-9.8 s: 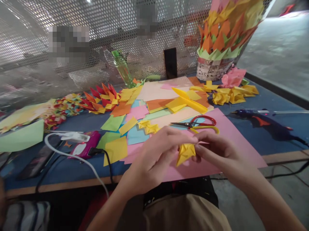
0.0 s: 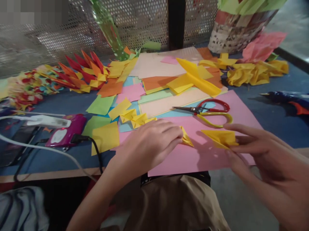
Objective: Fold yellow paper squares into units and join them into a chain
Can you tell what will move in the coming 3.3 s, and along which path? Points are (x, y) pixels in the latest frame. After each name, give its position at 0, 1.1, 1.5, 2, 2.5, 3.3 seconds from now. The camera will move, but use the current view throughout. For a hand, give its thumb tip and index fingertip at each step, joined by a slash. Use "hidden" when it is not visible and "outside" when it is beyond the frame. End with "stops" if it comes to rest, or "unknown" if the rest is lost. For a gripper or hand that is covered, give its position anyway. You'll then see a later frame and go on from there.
yellow origami chain: (151, 122) (158, 125) (157, 125) (157, 126) (158, 126) (168, 130)
folded yellow paper unit: (221, 138) (202, 143) (198, 144) (199, 145) (200, 144) (201, 143)
left hand: (181, 140)/(179, 142) (187, 147)/(187, 146) (187, 144)/(187, 144) (188, 139)/(187, 144) (190, 138)/(188, 144) (190, 169)/(196, 149)
right hand: (227, 156)/(231, 152) (216, 149)/(212, 144) (212, 148)/(208, 142) (212, 147)/(209, 141) (212, 147)/(206, 138) (218, 154)/(206, 146)

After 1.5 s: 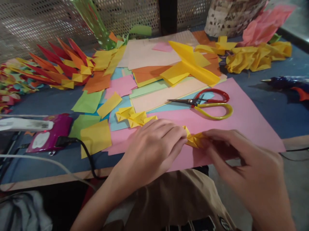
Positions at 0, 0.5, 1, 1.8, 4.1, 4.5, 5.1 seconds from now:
yellow origami chain: (151, 121) (151, 122) (151, 123) (163, 126) (161, 129) (142, 125) (141, 126)
folded yellow paper unit: (196, 139) (197, 140) (198, 139) (199, 137) (200, 140) (187, 133) (184, 123)
folded yellow paper unit: hidden hidden hidden hidden hidden (289, 62) (212, 144)
left hand: (185, 140)/(185, 139) (186, 134)/(185, 139) (188, 133)/(185, 139) (188, 165)/(194, 145) (187, 160)/(191, 144) (173, 148)/(182, 133) (203, 146)/(215, 135)
right hand: (211, 142)/(207, 136) (212, 142)/(208, 135) (211, 141)/(205, 132) (218, 148)/(205, 140) unknown

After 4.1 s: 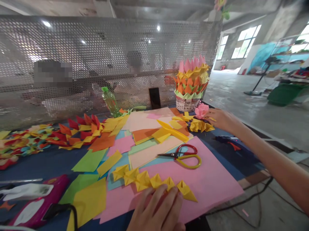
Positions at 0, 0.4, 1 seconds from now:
yellow origami chain: (154, 182) (140, 179) (140, 180)
folded yellow paper unit: (186, 191) (174, 184) (168, 174)
folded yellow paper unit: hidden (211, 134) (187, 189)
left hand: (180, 218)/(180, 196) (165, 202)/(169, 184) (183, 192)/(186, 181)

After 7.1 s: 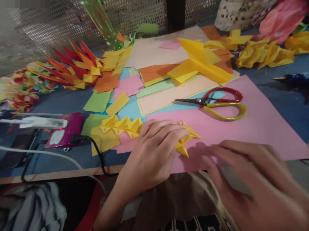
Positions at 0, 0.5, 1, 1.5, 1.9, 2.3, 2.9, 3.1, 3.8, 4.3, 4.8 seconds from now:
yellow origami chain: (140, 128) (138, 129) (139, 127) (140, 127) (140, 126) (141, 126) (141, 125) (141, 126) (142, 128) (142, 128) (157, 124)
folded yellow paper unit: (182, 149) (179, 157) (208, 145) (242, 129) (234, 134) (227, 133) (205, 135) (201, 136) (197, 138) (196, 138) (203, 135)
left hand: (175, 143)/(190, 136) (174, 144)/(190, 139) (181, 145)/(190, 144) (181, 144)/(189, 142) (180, 143)/(189, 142) (179, 145)/(189, 141) (182, 144)/(189, 140) (183, 143)/(189, 139) (186, 136)/(187, 137) (186, 134)/(187, 137) (192, 160)/(194, 144)
right hand: (212, 162)/(215, 152) (196, 169)/(191, 165) unknown

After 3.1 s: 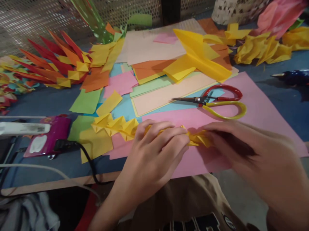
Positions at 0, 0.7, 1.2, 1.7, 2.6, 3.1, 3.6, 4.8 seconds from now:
yellow origami chain: (135, 129) (137, 131) (137, 130) (154, 125) (153, 124) (158, 120) (158, 120) (156, 128)
folded yellow paper unit: (201, 138) (196, 140) (196, 140) (202, 137) (203, 137) (204, 143) (206, 143) (210, 143)
left hand: (182, 146)/(188, 141) (185, 138)/(186, 140) (184, 136)/(186, 139) (192, 163)/(194, 147) (193, 169)/(197, 147) (188, 164)/(192, 153) (191, 169)/(201, 148) (203, 176)/(202, 145)
right hand: (213, 137)/(207, 131) (210, 138)/(204, 133) (210, 141)/(203, 134) (215, 149)/(207, 138) (222, 158)/(204, 149) (219, 162)/(206, 155) (219, 163)/(208, 160) outside

